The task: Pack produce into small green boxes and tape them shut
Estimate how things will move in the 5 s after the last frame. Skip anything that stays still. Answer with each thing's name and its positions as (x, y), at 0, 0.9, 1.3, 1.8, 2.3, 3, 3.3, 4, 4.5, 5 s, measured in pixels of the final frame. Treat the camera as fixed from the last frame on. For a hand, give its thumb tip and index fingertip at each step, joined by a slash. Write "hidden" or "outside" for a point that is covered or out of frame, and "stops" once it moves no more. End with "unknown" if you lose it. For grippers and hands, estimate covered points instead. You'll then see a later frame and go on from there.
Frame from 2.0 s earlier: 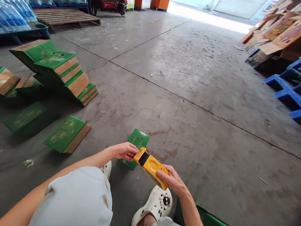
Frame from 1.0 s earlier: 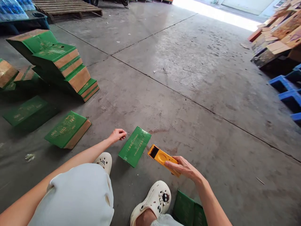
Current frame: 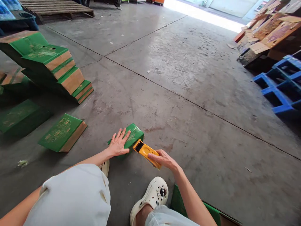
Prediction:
yellow tape dispenser: (147, 153) (153, 162) (142, 151) (157, 188) (149, 173) (137, 138) (143, 149) (162, 179) (161, 177) (178, 197)
small green cardboard box: (127, 139) (138, 156) (135, 149) (135, 150) (136, 148) (129, 131) (134, 138) (138, 140) (136, 138) (135, 141)
left hand: (128, 150)/(130, 131) (132, 152)/(134, 138) (128, 169)/(127, 142) (126, 166)/(129, 142) (125, 164)/(131, 140) (122, 143)/(123, 124) (124, 151)/(131, 132) (130, 148)/(133, 128) (130, 147)/(133, 128) (129, 151)/(134, 131)
right hand: (147, 154)/(151, 160) (152, 160)/(153, 169) (137, 148)/(141, 155) (158, 187)/(159, 198) (146, 169)/(150, 179) (133, 133)/(136, 142) (141, 149)/(144, 157) (161, 179)/(162, 188) (161, 175)/(161, 185) (176, 184)/(177, 201)

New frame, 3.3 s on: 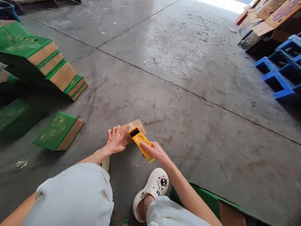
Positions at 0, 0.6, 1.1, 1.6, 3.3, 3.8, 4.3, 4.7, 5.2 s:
yellow tape dispenser: (142, 143) (162, 171) (161, 169) (176, 189) hidden (157, 152) (164, 150) (166, 149) (165, 155)
small green cardboard box: (130, 133) (133, 133) (133, 132) (134, 134) (135, 131) (133, 135) (130, 128) (136, 138) (143, 159)
left hand: (123, 146)/(129, 127) (129, 143)/(130, 123) (129, 142)/(131, 122) (128, 146)/(131, 126) (129, 143)/(134, 125) (134, 147)/(145, 136) (134, 129)/(134, 116) (139, 140)/(137, 128) (141, 159)/(139, 141)
right hand: (139, 143)/(143, 151) (160, 171)/(162, 179) (160, 167)/(161, 177) (174, 176)/(176, 193) unknown

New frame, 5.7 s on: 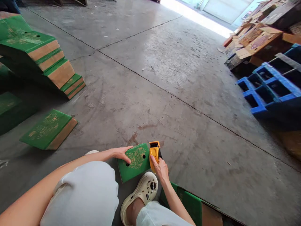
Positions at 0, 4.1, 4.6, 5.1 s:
yellow tape dispenser: (155, 156) (144, 136) (133, 122) (145, 115)
small green cardboard box: (134, 161) (41, 124) stops
left hand: (130, 163)/(134, 147) (151, 145)/(146, 144) (134, 122)/(130, 128) (147, 116)/(143, 122)

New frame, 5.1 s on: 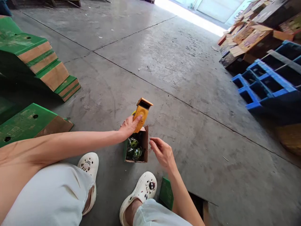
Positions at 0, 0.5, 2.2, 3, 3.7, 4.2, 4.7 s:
yellow tape dispenser: (141, 114) (162, 132) (150, 191) (152, 178) (149, 178) (163, 153) (156, 162)
small green cardboard box: (137, 146) (137, 146) (132, 165) (129, 164) (126, 167) (128, 160) (129, 162)
left hand: (142, 115)/(138, 121) (152, 143)/(156, 138) (123, 146)/(123, 145) unknown
right hand: (150, 139)/(147, 139) (157, 136)/(153, 134) (147, 183)/(146, 188) (139, 172)/(149, 176) (139, 175)/(148, 178) (152, 160)/(159, 158) (142, 163)/(153, 163)

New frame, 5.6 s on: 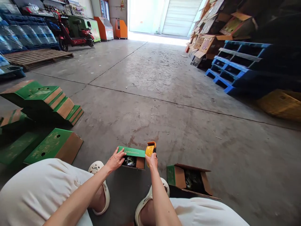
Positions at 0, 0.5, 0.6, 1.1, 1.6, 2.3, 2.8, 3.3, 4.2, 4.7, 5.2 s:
yellow tape dispenser: (150, 151) (145, 144) (144, 143) (144, 143) (143, 144) (151, 142) (155, 148) (151, 138) (129, 149) (125, 151) (124, 151)
left hand: (123, 158)/(127, 155) (128, 162)/(126, 158) (128, 160)/(126, 156) (128, 155)/(130, 147) (131, 169)/(132, 148) (132, 169)/(132, 148) (136, 171)/(136, 149) (136, 170)/(137, 149) (117, 146)/(118, 145) (118, 145)/(118, 147) (117, 144)/(116, 147)
right hand: (146, 153)/(151, 154) (141, 150)/(144, 145) (140, 151)/(143, 146) (140, 151)/(144, 147) (139, 152)/(143, 145) (147, 149)/(154, 146) (148, 149)/(154, 151) (146, 143)/(150, 143) (128, 145)/(131, 151) (125, 150)/(129, 155) (123, 151)/(129, 154)

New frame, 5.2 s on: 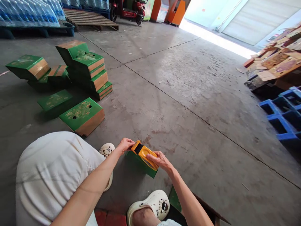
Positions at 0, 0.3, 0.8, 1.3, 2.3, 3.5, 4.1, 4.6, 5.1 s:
yellow tape dispenser: (145, 155) (152, 159) (149, 158) (147, 156) (147, 156) (149, 158) (153, 161) (165, 173) (164, 173)
left hand: (138, 142)/(134, 144) (125, 135)/(123, 137) (122, 137)/(122, 138) (124, 141)/(124, 142) (132, 141)/(134, 144) (133, 158)/(139, 142) (133, 154)/(139, 144) (132, 154)/(138, 145) (140, 174)/(150, 152)
right hand: (146, 156)/(148, 161) (152, 159)/(157, 165) (149, 157)/(155, 164) (147, 155)/(155, 161) (147, 154)/(154, 161) (147, 155)/(155, 162) (152, 164)/(159, 167) (162, 173)/(171, 178) (160, 174)/(168, 178)

